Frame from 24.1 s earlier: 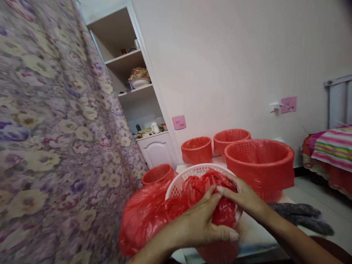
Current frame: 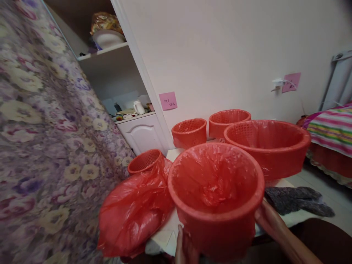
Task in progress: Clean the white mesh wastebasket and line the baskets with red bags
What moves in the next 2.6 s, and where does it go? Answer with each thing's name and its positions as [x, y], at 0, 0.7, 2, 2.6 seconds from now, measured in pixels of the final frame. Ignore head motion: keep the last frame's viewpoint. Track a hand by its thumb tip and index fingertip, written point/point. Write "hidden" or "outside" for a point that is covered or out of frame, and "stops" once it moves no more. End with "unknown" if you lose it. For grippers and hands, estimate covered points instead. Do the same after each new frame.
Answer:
left hand: [183, 225]/[188, 215] [195, 230]/[192, 225] [189, 220]/[188, 219] [182, 227]/[193, 219]
right hand: [253, 195]/[249, 189] [251, 213]/[248, 202] [260, 212]/[257, 214] [249, 189]/[248, 189]

